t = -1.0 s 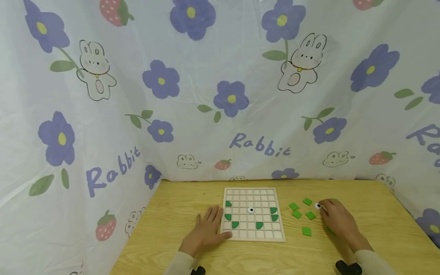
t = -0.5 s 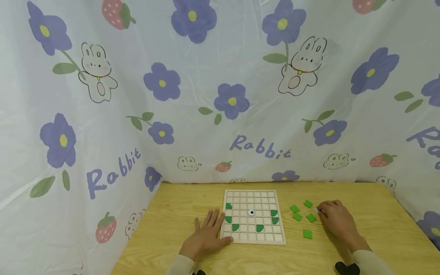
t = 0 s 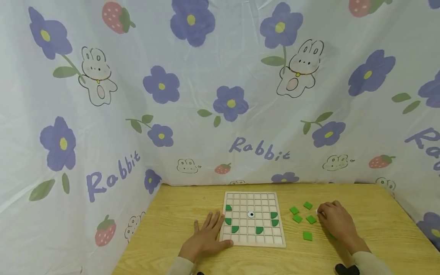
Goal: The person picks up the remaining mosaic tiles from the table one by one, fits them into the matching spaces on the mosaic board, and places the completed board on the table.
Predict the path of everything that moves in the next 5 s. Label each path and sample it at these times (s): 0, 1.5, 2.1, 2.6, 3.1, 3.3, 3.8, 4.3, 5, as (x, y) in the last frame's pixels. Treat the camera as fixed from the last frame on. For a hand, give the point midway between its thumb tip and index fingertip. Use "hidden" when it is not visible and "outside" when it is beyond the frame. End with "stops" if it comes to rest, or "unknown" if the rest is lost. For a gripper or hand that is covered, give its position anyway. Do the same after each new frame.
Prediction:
white eye tile: hidden (309, 210) (301, 207) (292, 206) (283, 206) (279, 207) (268, 208) (261, 210) (258, 214)
right hand: (309, 213) (301, 211) (293, 208) (285, 208) (276, 208) (272, 208) (262, 207) (255, 209) (251, 213)

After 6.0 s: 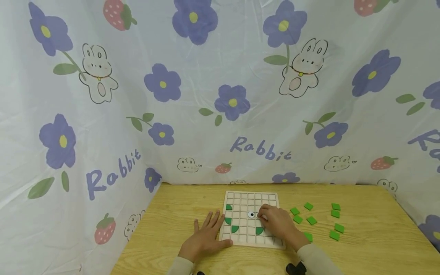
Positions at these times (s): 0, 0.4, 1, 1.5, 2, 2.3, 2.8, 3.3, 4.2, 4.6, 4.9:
right hand: (251, 217) (252, 217) (252, 216) (264, 213) (284, 204) (292, 202) (298, 207) (299, 209) (299, 209) (297, 209) (296, 209)

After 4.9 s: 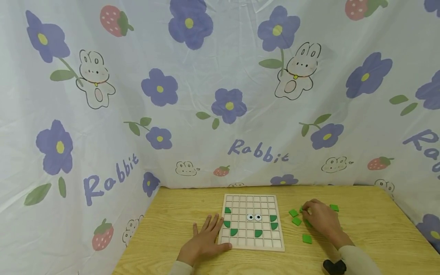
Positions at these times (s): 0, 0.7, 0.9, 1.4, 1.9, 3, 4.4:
light green square tile: (302, 210) (293, 206) (289, 206) (280, 209) (272, 211) (265, 217) (265, 218)
right hand: (294, 211) (285, 207) (282, 207) (273, 210) (265, 213) (259, 220) (260, 220)

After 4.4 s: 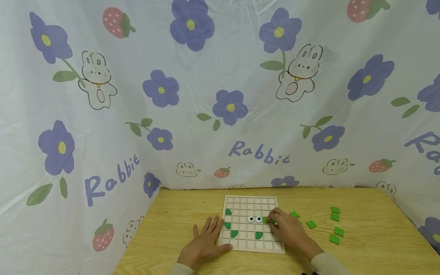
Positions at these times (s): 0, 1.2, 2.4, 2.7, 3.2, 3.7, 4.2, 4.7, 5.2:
light green square tile: (311, 224) hidden (311, 224) (311, 224) (311, 224) (309, 224) (302, 222) (294, 218) (284, 216)
right hand: (261, 222) (281, 214) (300, 223) (300, 224) (301, 224) (298, 223) (292, 221) (285, 217) (275, 215)

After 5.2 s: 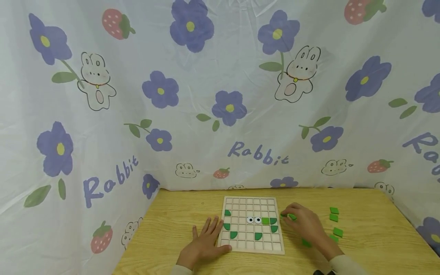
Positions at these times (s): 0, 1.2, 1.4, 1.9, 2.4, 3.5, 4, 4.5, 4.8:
light green square tile: (283, 216) (260, 214) (257, 214) (250, 214) (245, 218) (242, 219) stops
right hand: (275, 216) (252, 215) (250, 215) (243, 214) (238, 218) stops

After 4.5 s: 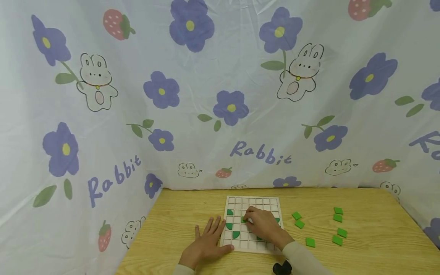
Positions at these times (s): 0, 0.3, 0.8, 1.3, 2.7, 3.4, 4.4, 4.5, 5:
right hand: (238, 221) (239, 219) (247, 218) (258, 214) (290, 215) (289, 224) (289, 225) (289, 224) (284, 222)

